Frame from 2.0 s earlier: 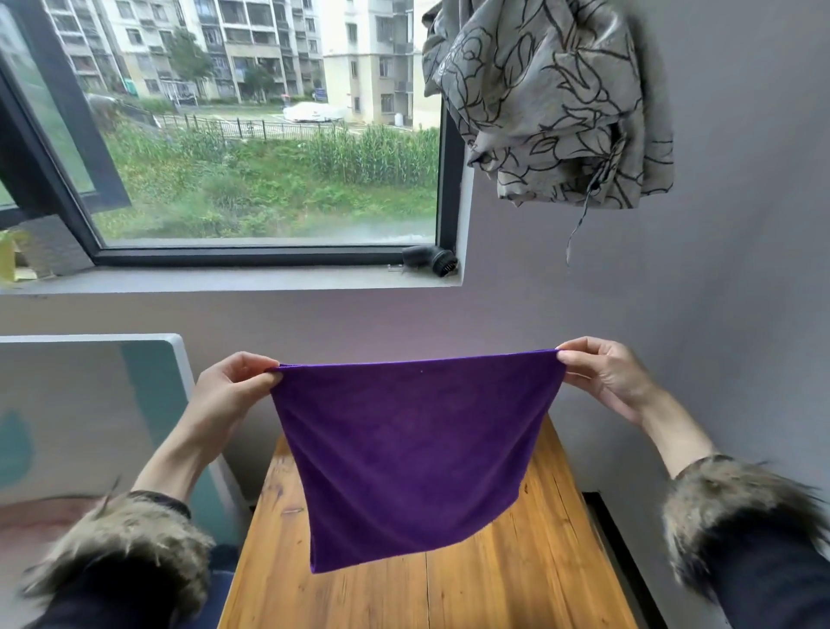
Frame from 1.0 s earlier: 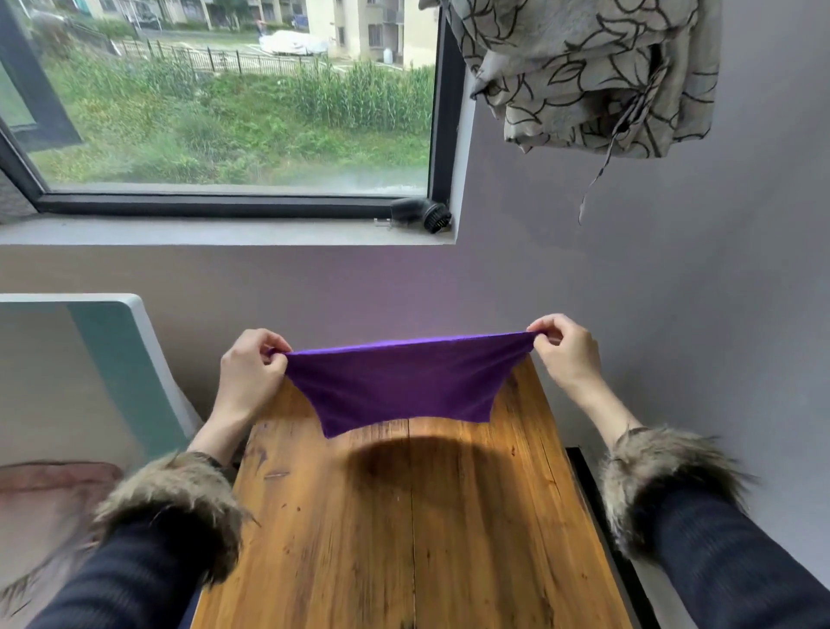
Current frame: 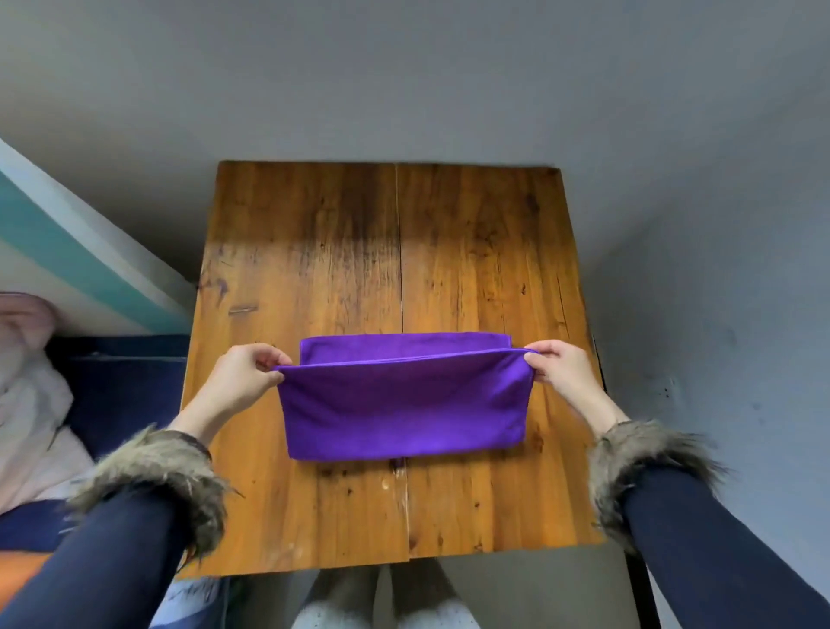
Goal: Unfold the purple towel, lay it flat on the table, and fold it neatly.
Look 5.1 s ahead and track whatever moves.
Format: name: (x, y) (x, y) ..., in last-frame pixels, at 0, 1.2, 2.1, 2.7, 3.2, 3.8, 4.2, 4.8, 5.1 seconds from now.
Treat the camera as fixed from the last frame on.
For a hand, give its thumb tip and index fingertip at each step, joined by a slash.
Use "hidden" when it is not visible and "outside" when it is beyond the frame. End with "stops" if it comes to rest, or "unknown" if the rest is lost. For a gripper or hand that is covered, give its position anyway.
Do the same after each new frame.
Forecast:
purple towel: (406, 399) (406, 385) (402, 384) (406, 386) (407, 389) (463, 377) (460, 380) (470, 386) (465, 386)
left hand: (278, 375)/(287, 371) (392, 376)/(389, 345) (297, 402)/(289, 385) (303, 399)/(298, 400) (318, 407)/(320, 381) (479, 375)/(477, 342) (499, 385)/(490, 354) (474, 383)/(483, 358) (450, 386)/(447, 358)
right hand: (530, 361)/(525, 352) (431, 366)/(438, 333) (400, 403)/(406, 369) (378, 407)/(387, 376) (396, 403)/(415, 365) (515, 411)/(506, 398) (522, 407)/(511, 399) (503, 388)/(504, 386) (502, 359)/(503, 361)

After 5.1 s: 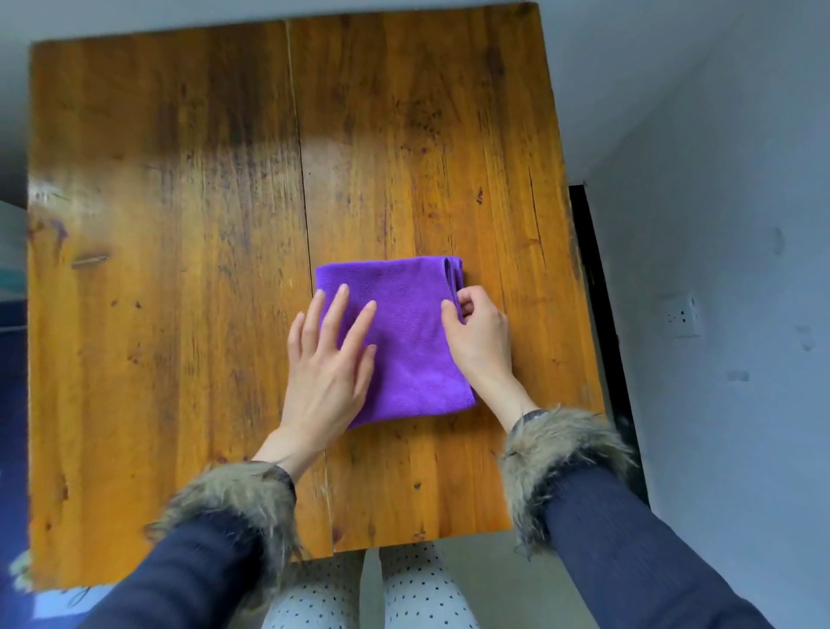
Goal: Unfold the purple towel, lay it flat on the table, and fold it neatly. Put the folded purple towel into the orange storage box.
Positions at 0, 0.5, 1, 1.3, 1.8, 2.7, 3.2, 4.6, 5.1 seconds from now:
purple towel: (394, 340) (395, 336) (396, 338) (396, 338) (399, 342) (130, 543) outside outside outside
left hand: (368, 344)/(366, 305) (400, 351)/(399, 305) (393, 327)/(384, 278) (396, 388)/(388, 335) (340, 336)/(317, 324) (26, 599)/outside outside outside outside
right hand: (447, 298)/(450, 301) (423, 309)/(422, 270) (417, 312)/(420, 272) (434, 358)/(438, 314) (452, 307)/(461, 313) (157, 466)/(167, 454) outside outside outside

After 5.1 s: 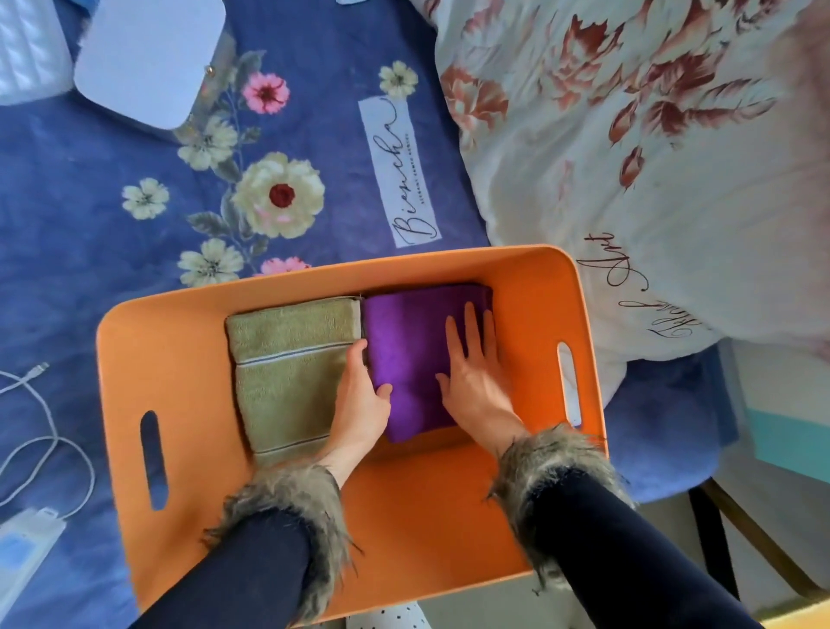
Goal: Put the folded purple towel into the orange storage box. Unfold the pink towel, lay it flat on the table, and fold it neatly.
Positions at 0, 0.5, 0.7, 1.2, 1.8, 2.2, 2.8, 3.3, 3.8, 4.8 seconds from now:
purple towel: (425, 359) (424, 357) (422, 359) (441, 341) stops
left hand: (387, 385)/(365, 338) (406, 416)/(400, 323) (409, 402)/(401, 320) (464, 578)/(472, 461) unknown
right hand: (439, 373)/(451, 313) (454, 388)/(441, 306) (453, 384)/(444, 311) (546, 585)/(623, 490) unknown

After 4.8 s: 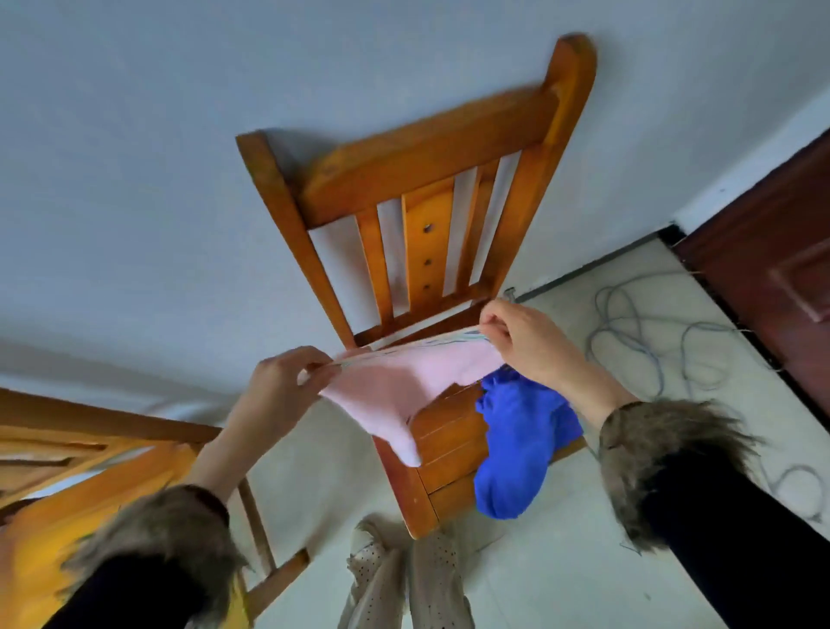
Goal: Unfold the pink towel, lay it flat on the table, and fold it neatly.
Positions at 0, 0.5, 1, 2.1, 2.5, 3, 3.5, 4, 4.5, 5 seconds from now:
pink towel with striped edges: (399, 381) (238, 305) outside hidden hidden hidden outside outside outside outside
right hand: (485, 325)/(484, 327) (85, 186)/(87, 204) unknown

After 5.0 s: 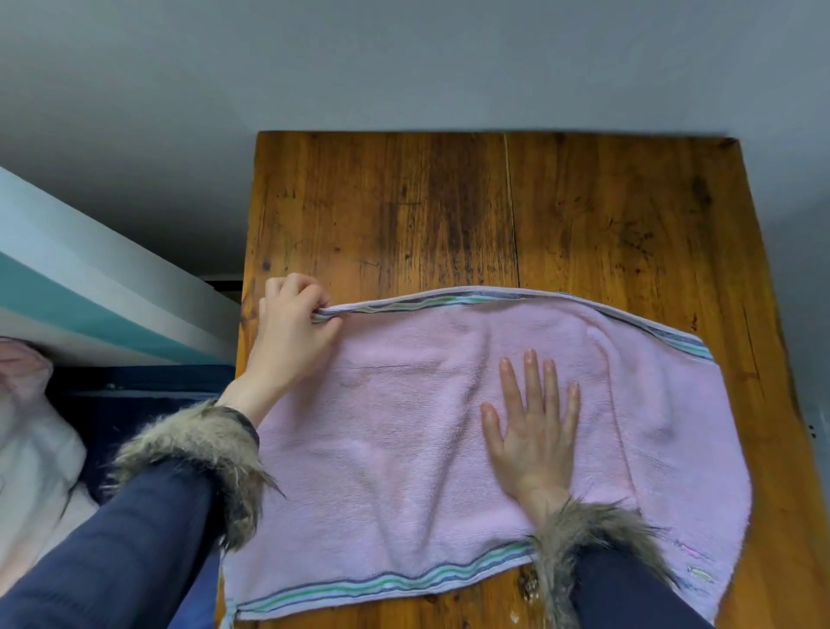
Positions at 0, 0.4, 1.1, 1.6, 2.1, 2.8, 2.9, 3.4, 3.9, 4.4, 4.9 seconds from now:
pink towel with striped edges: (473, 441) (471, 447) (465, 433) (476, 434) (484, 440) (524, 435) (526, 437) (531, 452) (506, 434) (535, 464) (421, 561)
left hand: (333, 315)/(327, 315) (304, 297)/(280, 300) (325, 377)/(308, 321) (405, 484)/(388, 412) (606, 493)/(592, 432) (614, 490)/(590, 413) (617, 490)/(593, 414) (650, 463)/(653, 459) (690, 522)/(695, 529) (715, 510)/(718, 535) (381, 622)/outside
right hand: (488, 404)/(507, 359) (487, 402)/(509, 358) (488, 403)/(508, 358) (491, 407)/(502, 360) (723, 419)/(732, 397) (788, 400)/(797, 402) (792, 411)/(803, 427) (767, 404)/(746, 402) (757, 361)/(729, 338) (789, 304)/(767, 296) (432, 279)/(422, 273)

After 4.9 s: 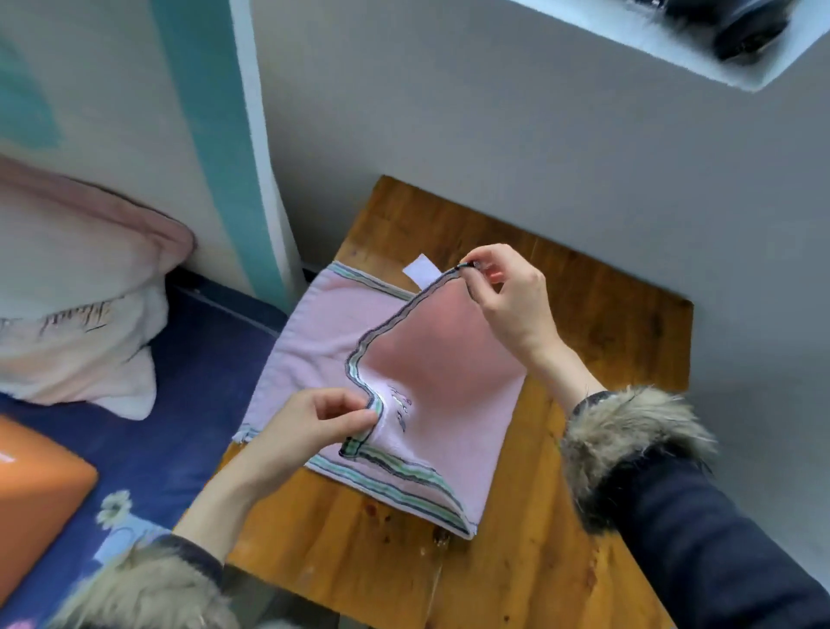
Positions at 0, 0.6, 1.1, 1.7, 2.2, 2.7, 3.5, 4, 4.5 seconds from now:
pink towel with striped edges: (409, 396) (358, 392) (353, 386) (388, 375) (576, 412) (595, 416) (535, 377) (587, 246) (499, 391)
left hand: (378, 416)/(373, 426) (257, 416)/(255, 423) (256, 411)/(253, 415) (267, 333)/(271, 345) (374, 256)/(378, 271) (393, 197)/(421, 210) (386, 185)/(398, 198) (448, 48)/(458, 55) (355, 382)/(366, 393)
right hand: (467, 269)/(463, 265) (334, 269)/(339, 267) (333, 272)/(333, 273) (509, 263)/(509, 264) outside outside (819, 332)/(787, 329) outside (639, 470)/(618, 460)

